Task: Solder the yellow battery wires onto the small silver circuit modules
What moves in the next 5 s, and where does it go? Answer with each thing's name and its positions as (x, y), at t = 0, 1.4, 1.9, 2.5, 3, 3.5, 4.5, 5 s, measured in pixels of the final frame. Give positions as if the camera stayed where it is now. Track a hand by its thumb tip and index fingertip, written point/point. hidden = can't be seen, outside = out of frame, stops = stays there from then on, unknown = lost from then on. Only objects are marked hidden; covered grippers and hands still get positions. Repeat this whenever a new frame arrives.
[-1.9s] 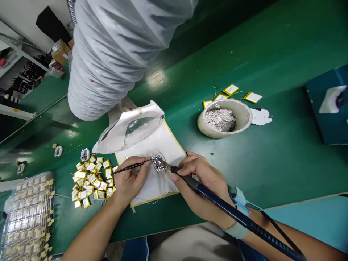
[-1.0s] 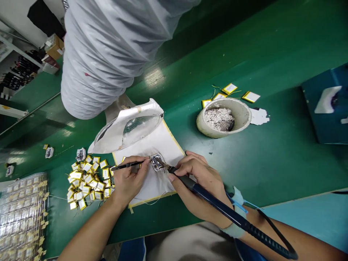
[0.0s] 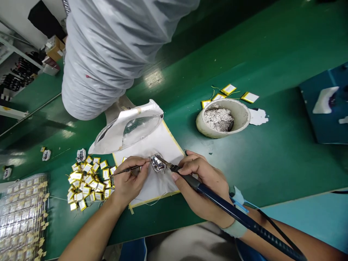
dark blue soldering iron: (222, 204) (218, 204) (220, 204) (219, 203) (218, 203) (220, 203) (226, 204) (220, 196)
black tweezers: (128, 170) (130, 167) (131, 167) (129, 167) (130, 169) (129, 168) (129, 170) (154, 173)
left hand: (147, 163)/(146, 163) (149, 159)/(146, 159) (149, 159)/(145, 159) (148, 159)/(143, 159) (149, 161)/(146, 161) (148, 160)/(145, 161) (150, 161)/(145, 161) (154, 174)/(158, 164)
right hand: (173, 169)/(180, 176) (170, 170)/(177, 177) (172, 169)/(179, 177) (172, 169)/(179, 176) (170, 170)/(177, 177) (171, 170)/(178, 177) (175, 167)/(182, 176) (180, 168)/(186, 174)

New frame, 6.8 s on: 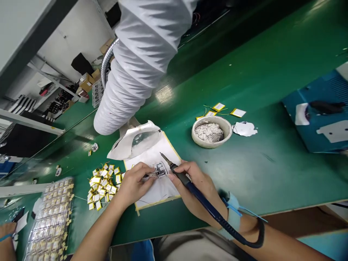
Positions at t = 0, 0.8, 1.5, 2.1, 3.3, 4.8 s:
dark blue soldering iron: (198, 195) (193, 196) (198, 197) (189, 197) (273, 218) (205, 201)
black tweezers: (146, 178) (149, 178) (151, 178) (148, 179) (150, 211) (154, 179)
left hand: (152, 175)/(155, 172) (153, 178)/(159, 174) (154, 175)/(158, 173) (153, 174)/(157, 174) (154, 203)/(160, 193) (151, 171)/(154, 171)
right hand: (170, 172)/(173, 172) (166, 177)/(169, 174) (169, 174)/(173, 172) (165, 176)/(166, 174) (230, 183)/(245, 186) (169, 175)/(174, 179)

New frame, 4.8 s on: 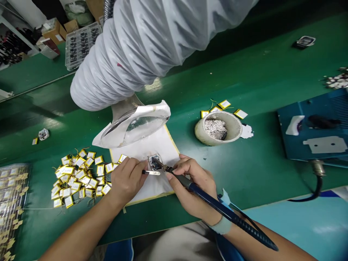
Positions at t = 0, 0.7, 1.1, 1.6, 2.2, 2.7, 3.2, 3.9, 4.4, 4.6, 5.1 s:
dark blue soldering iron: (211, 202) (211, 203) (210, 203) (202, 198) (207, 203) (190, 197) (199, 199) (213, 207) (213, 203) (213, 203) (212, 206)
black tweezers: (146, 172) (146, 173) (146, 172) (112, 179) (110, 169) (132, 183) (127, 173) (120, 169) (126, 166) (128, 165) (130, 169)
yellow-edged battery with wires: hidden hidden hidden (127, 173) (121, 170) (152, 177) (135, 168) (131, 168) (134, 167) (134, 167) (138, 169)
left hand: (143, 163)/(147, 163) (144, 164)/(147, 165) (143, 163)/(147, 163) (120, 172)/(124, 171) (122, 162)/(123, 158) (157, 178)/(148, 171) (141, 167)/(138, 161) (140, 161)/(138, 159) (143, 161)/(142, 159) (143, 160)/(143, 159) (146, 163)/(147, 163)
right hand: (168, 170)/(174, 175) (167, 171)/(173, 177) (167, 171)/(172, 176) (171, 175)/(178, 181) (169, 172)/(166, 175) (157, 177)/(158, 176) (164, 170)/(166, 173) (170, 171)/(179, 179) (169, 169)/(178, 177) (170, 169)/(177, 176) (169, 172)/(176, 180)

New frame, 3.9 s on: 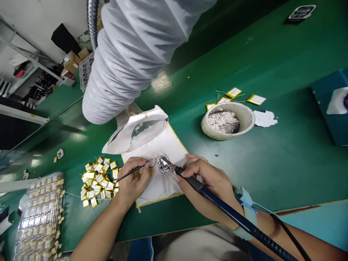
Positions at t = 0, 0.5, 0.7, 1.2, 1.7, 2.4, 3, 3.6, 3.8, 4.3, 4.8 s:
dark blue soldering iron: (223, 207) (223, 203) (224, 203) (222, 206) (220, 206) (224, 206) (219, 205) (224, 205) (225, 205) (220, 203) (233, 206)
black tweezers: (130, 173) (136, 169) (138, 169) (139, 172) (140, 171) (135, 171) (138, 170) (135, 170) (137, 171) stops
left hand: (149, 164)/(146, 162) (152, 164)/(150, 162) (151, 162)/(151, 162) (154, 165)/(155, 165) (155, 165)/(155, 164) (152, 163)/(150, 163) (154, 164)/(153, 163) (151, 164)/(150, 164) (151, 164)/(151, 164) (155, 164)/(153, 163) (154, 164)/(154, 163)

